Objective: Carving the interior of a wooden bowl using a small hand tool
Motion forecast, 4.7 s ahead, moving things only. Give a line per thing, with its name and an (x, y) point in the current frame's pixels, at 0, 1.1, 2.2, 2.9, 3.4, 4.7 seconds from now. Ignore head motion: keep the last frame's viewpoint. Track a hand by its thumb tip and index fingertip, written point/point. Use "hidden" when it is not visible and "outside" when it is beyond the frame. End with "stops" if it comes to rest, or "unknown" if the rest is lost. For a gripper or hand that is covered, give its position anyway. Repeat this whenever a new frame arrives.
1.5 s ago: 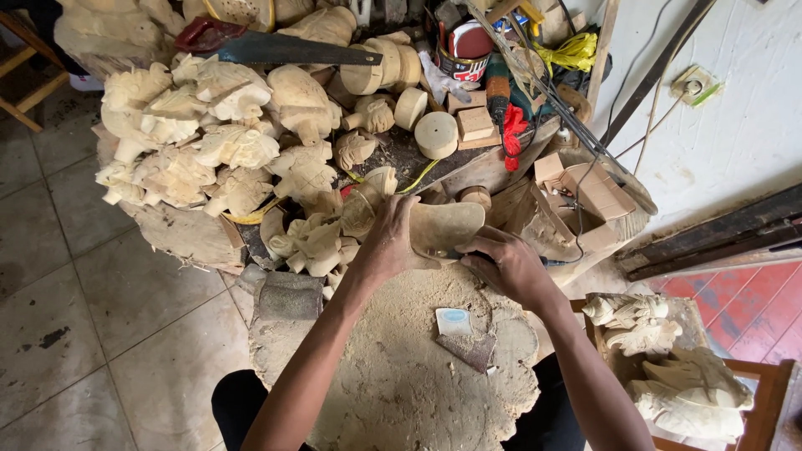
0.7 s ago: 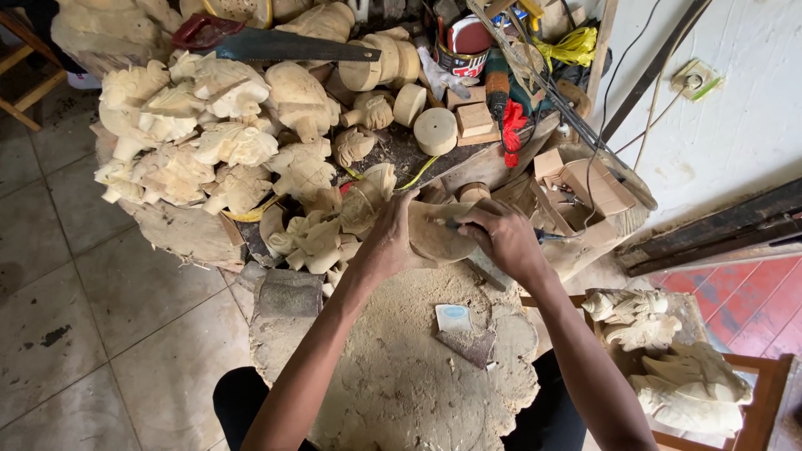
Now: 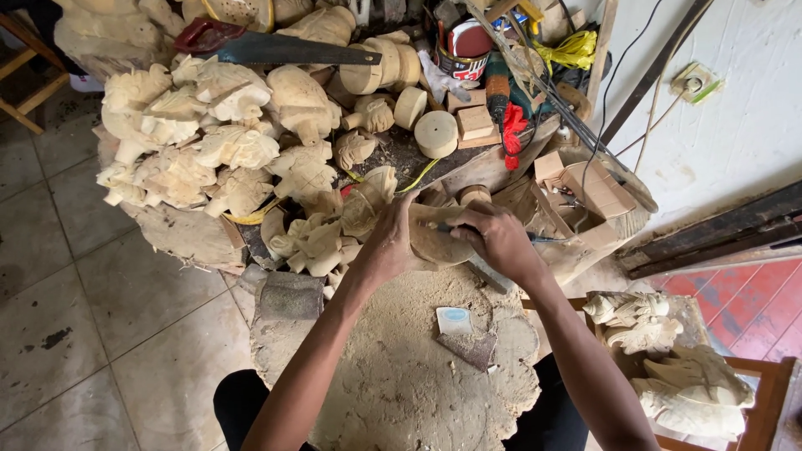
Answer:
small corded rotary carving tool: (481, 232) (481, 230) (501, 226) (486, 244) (481, 241) (484, 259)
right hand: (436, 234)/(439, 228) (450, 233)/(452, 229) (459, 224)/(458, 222) (460, 239)/(462, 239) (456, 240)/(456, 238) (459, 257)/(461, 255)

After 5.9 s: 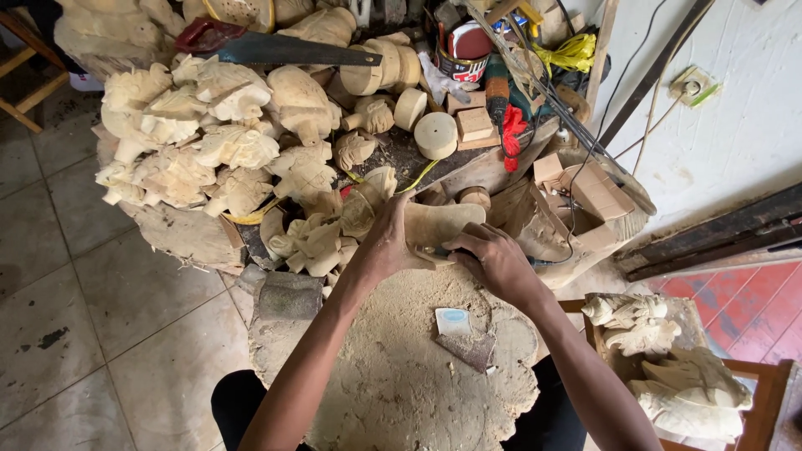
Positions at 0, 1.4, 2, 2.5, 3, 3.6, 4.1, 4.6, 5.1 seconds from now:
small corded rotary carving tool: (477, 253) (495, 235) (505, 248) (490, 247) (484, 251) (491, 254) (493, 258) (502, 253) (496, 257)
left hand: (438, 267)/(418, 191) (431, 265)/(418, 199) (432, 266)/(421, 201) (437, 265)/(426, 198) (449, 268)/(431, 199) (444, 262)/(425, 193) (443, 263)/(427, 191) (435, 246)/(428, 190) (435, 256)/(436, 190)
right hand: (449, 258)/(449, 253) (466, 235)/(463, 234) (478, 250)/(478, 247) (463, 247)/(464, 243) (459, 249)/(460, 249) (463, 251)/(462, 252) (465, 258)/(465, 256) (483, 252)/(483, 249) (474, 253)/(474, 251)

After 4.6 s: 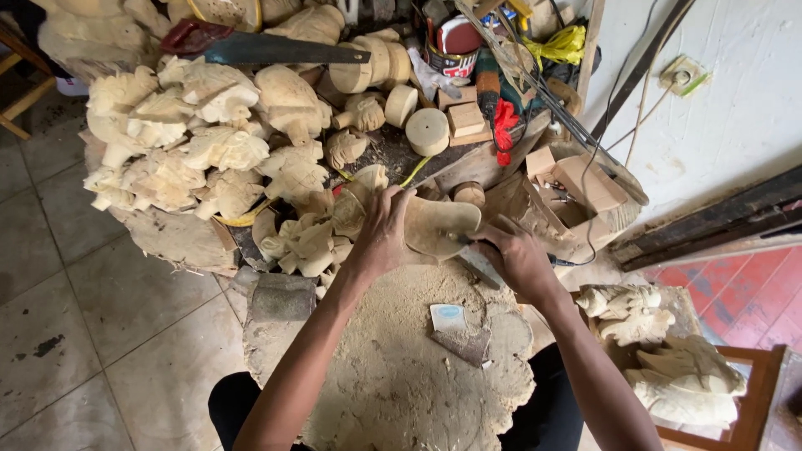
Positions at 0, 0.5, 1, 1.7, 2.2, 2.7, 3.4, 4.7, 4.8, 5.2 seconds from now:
small corded rotary carving tool: (493, 248) (487, 252) (485, 250) (487, 246) (480, 253) (480, 242) (474, 211) (474, 225) stops
left hand: (426, 243)/(417, 186) (426, 253)/(425, 186) (437, 264)/(424, 192) (434, 258)/(419, 191) (436, 259)/(418, 193) (435, 264)/(416, 189) (410, 238)/(407, 176) (438, 260)/(405, 181) stops
right hand: (474, 248)/(474, 244) (464, 249)/(465, 247) (461, 248)/(462, 246) (466, 249)/(468, 249) (454, 250)/(454, 251) (452, 242)/(456, 238) (442, 213)/(445, 208) (452, 228)/(452, 221) (457, 219)/(458, 212) (457, 228)/(459, 223)

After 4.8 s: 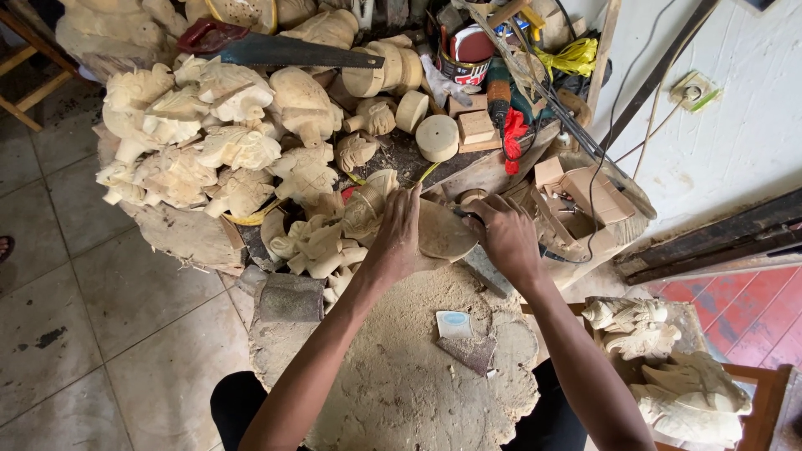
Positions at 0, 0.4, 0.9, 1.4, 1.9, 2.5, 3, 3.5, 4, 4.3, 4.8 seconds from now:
small corded rotary carving tool: (491, 229) (492, 235) (494, 230) (499, 236) (498, 249) (495, 249) (498, 251) (500, 235) (498, 220) (494, 226) (489, 236)
right hand: (469, 226)/(470, 219) (469, 235)/(470, 230) (468, 217)/(465, 214) (467, 235)/(468, 230) (467, 252)/(466, 250) (472, 254)/(471, 254) (475, 255)/(471, 257) (466, 237)/(467, 233) (463, 223)/(466, 221) (449, 226)/(448, 224) (458, 240)/(455, 238)

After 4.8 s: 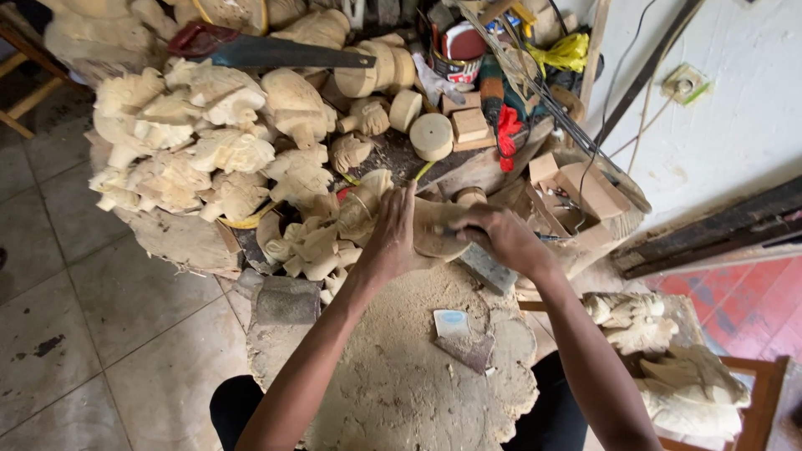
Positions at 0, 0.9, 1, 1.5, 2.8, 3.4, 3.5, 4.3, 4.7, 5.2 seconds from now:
small corded rotary carving tool: (484, 234) (483, 236) (479, 223) (473, 226) (489, 226) (486, 217) (486, 220) (494, 229) stops
right hand: (453, 238)/(450, 237) (457, 241)/(458, 240) (458, 233)/(462, 230) (447, 241)/(445, 240) (450, 227)/(450, 226) (452, 219)/(453, 215) (460, 221)/(462, 216) (471, 219)/(467, 217) (468, 223)/(465, 218) (464, 216)/(461, 215)

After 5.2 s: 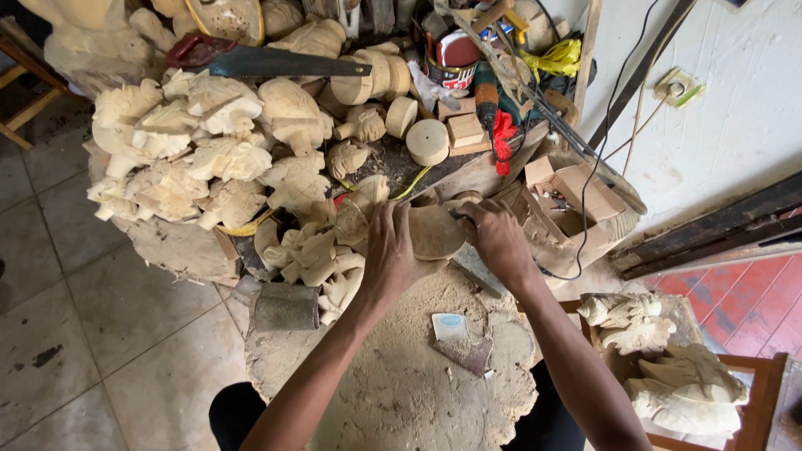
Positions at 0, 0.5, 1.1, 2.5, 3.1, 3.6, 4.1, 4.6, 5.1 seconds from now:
small corded rotary carving tool: (486, 233) (488, 234) (488, 240) (502, 232) (500, 235) (496, 236) (490, 233) stops
right hand: (459, 220)/(456, 219) (462, 222)/(457, 218) (463, 229)/(458, 222) (476, 229)/(473, 223) (475, 236)/(471, 224) (469, 234)/(464, 227) (464, 233)/(462, 226) (455, 226)/(453, 220) (459, 235)/(453, 223)

